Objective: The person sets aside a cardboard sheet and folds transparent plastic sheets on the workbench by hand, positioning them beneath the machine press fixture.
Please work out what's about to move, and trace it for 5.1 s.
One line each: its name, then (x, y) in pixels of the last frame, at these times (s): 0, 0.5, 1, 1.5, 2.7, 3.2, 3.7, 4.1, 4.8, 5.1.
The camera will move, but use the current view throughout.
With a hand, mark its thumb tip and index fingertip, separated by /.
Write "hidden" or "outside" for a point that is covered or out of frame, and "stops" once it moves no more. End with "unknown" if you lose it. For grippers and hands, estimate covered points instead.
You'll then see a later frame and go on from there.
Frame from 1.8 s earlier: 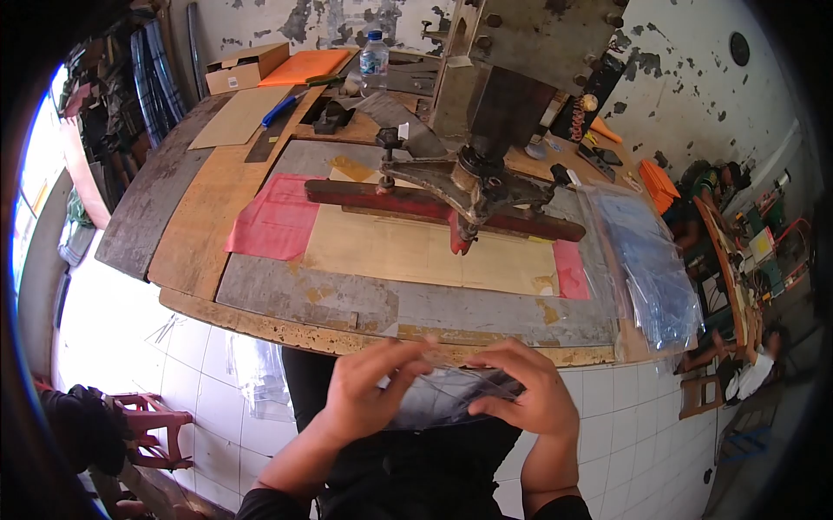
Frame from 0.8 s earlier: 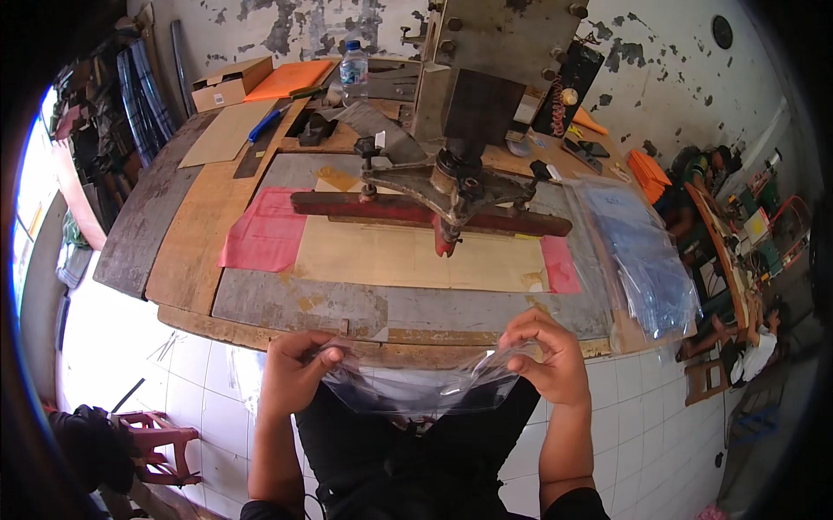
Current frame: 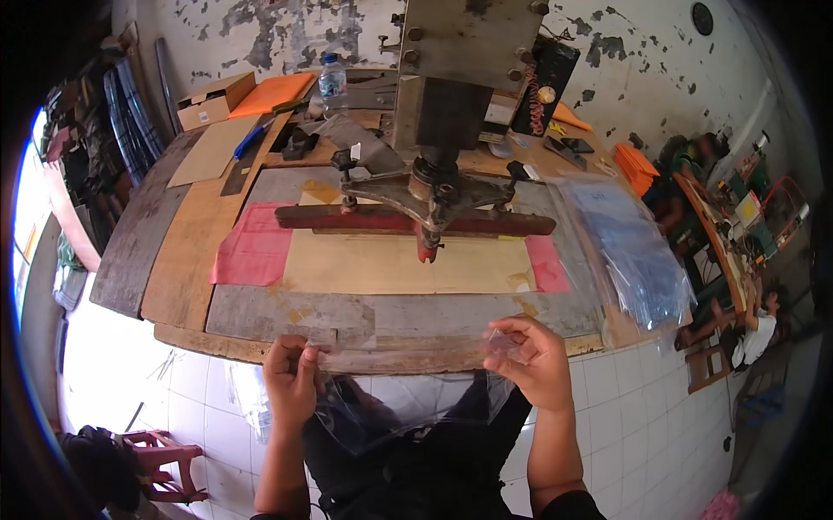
transparent plastic sheet: (406, 387) (404, 389) (418, 383) (426, 395) (429, 388) (436, 392) (445, 372) (449, 375) (461, 363) (469, 363)
left hand: (312, 346)/(310, 350) (307, 350)/(301, 349) (356, 368)/(334, 329) (388, 369)/(379, 356) (363, 359)/(357, 351) (413, 374)/(404, 364) (376, 382)/(367, 368) (380, 371)/(372, 363) (379, 359)/(384, 339) (400, 365)/(404, 327)
right hand: (489, 360)/(495, 327) (489, 343)/(492, 320) (479, 350)/(489, 340) (483, 369)/(477, 351) (492, 386)/(492, 339) (450, 390)/(461, 330) (530, 331)/(538, 317) (547, 320)/(549, 315) (564, 307)/(563, 303) (577, 301)/(575, 295)

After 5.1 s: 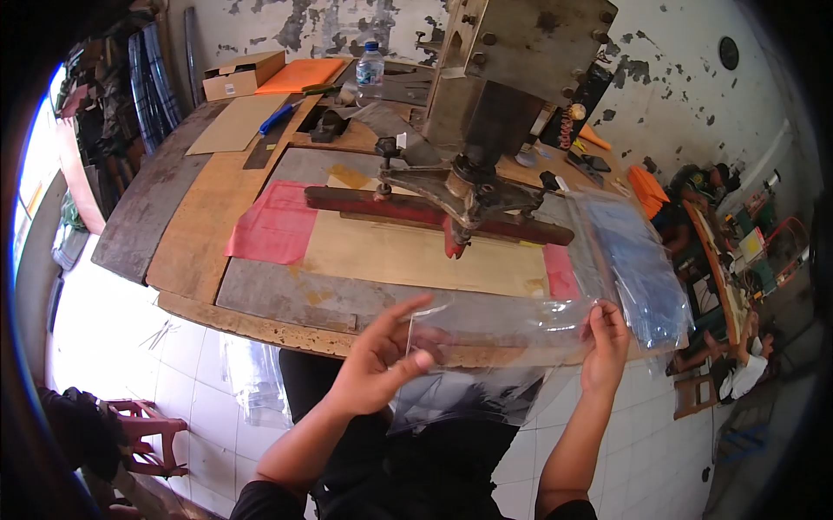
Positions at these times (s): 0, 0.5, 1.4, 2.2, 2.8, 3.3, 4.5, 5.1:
transparent plastic sheet: (492, 357) (566, 427) (549, 418) (525, 386) (490, 376) (460, 406) (456, 367) (450, 357)
left hand: (431, 354)/(437, 316) (531, 496)/(577, 469) (501, 397)/(512, 370) (473, 395)/(461, 373) (487, 386)/(487, 372) (479, 400)/(477, 388) (379, 298)/(383, 275) (376, 300)/(376, 285)
right hand: (593, 310)/(591, 304) (609, 410)/(632, 353) (608, 401)/(597, 385) (621, 372)/(615, 362) (587, 382)/(608, 342) (534, 390)/(538, 370) (544, 304)/(542, 308) (543, 301)/(537, 306)

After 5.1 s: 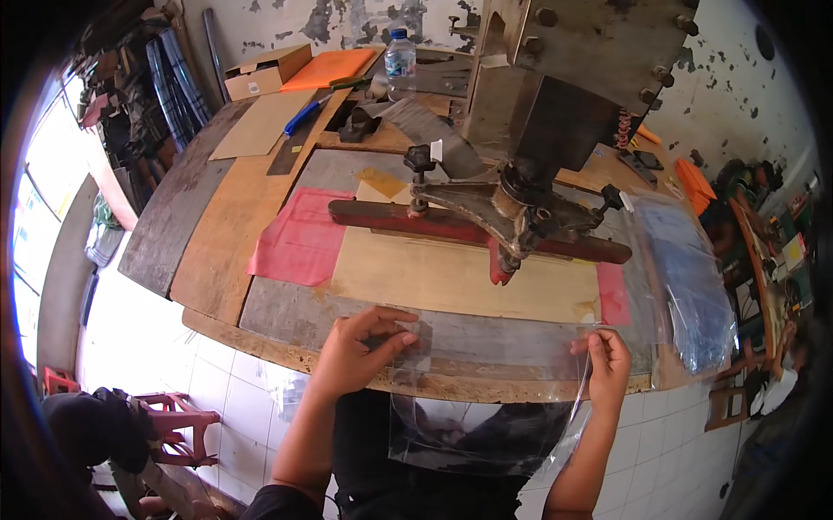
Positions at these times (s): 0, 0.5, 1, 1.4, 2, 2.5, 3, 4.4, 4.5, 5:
transparent plastic sheet: (487, 398) (489, 392) (490, 393) (482, 396) (482, 397) (486, 398) (492, 414) (476, 396) (476, 398) (487, 394)
left hand: (409, 336)/(409, 319) (403, 325)/(406, 311) (399, 324)/(402, 307) (399, 324)/(405, 306) (399, 324)/(404, 310) (403, 323)/(403, 306) (397, 380)/(396, 375) (382, 294)/(386, 299) stops
right hand: (594, 334)/(587, 337) (594, 340)/(587, 342) (593, 341)/(587, 343) (593, 341)/(588, 342) (593, 340)/(588, 343) (593, 343)/(589, 343) (590, 392)/(586, 389) (578, 321)/(574, 325) stops

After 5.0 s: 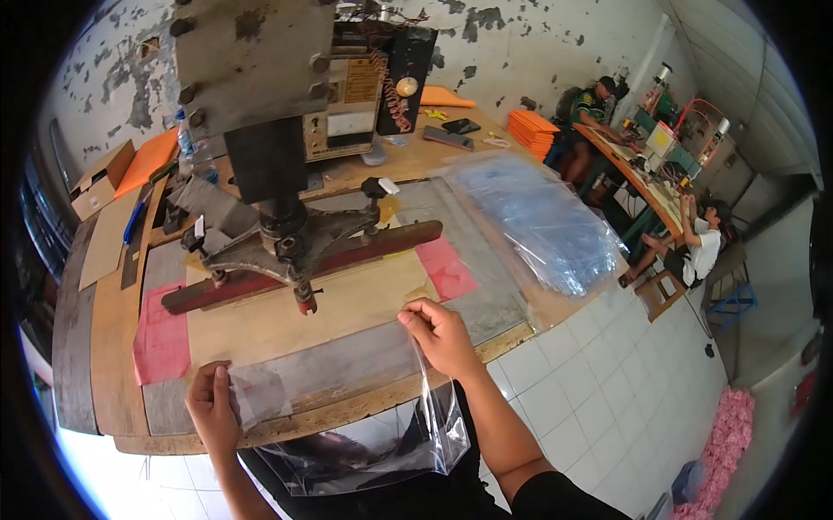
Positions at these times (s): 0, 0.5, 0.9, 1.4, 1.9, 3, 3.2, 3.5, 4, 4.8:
left hand: (221, 366)/(225, 363) (220, 372)/(213, 351) (221, 372)/(214, 351) (221, 372)/(215, 354) (222, 372)/(214, 351) (227, 377)/(223, 362) (228, 374)/(229, 366) (225, 373)/(230, 367) (227, 373)/(230, 373) (230, 341)/(227, 345)
right hand: (402, 316)/(405, 316) (403, 314)/(404, 316) (404, 314)/(405, 316) (404, 314)/(404, 317) (405, 314)/(405, 316) (410, 314)/(410, 313) (407, 311)/(409, 313) (407, 311)/(409, 312) (412, 313)/(411, 315) (390, 290)/(394, 287)

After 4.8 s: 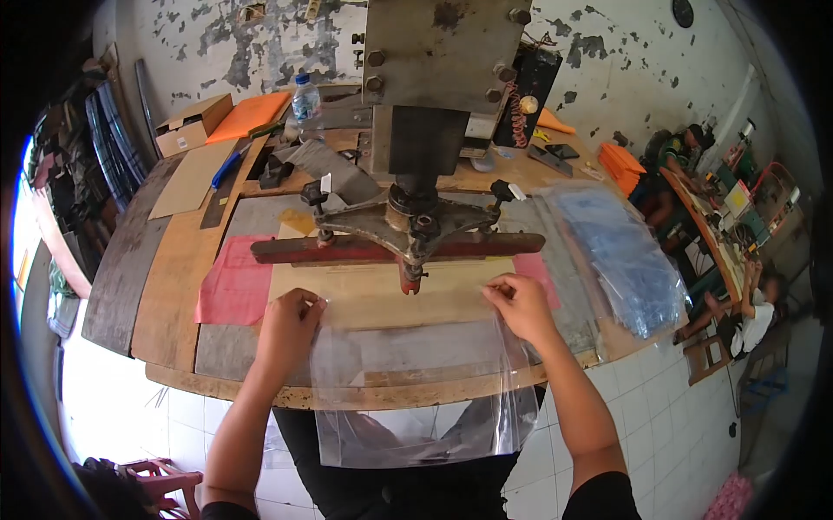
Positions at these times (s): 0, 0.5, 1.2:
transparent plastic sheet: (419, 381) (414, 359) (416, 347)
left hand: (321, 302)/(314, 305) (326, 288)/(321, 284) (328, 282)/(329, 275)
right hand: (488, 290)/(491, 288) (486, 281)/(482, 277) (493, 276)/(485, 265)

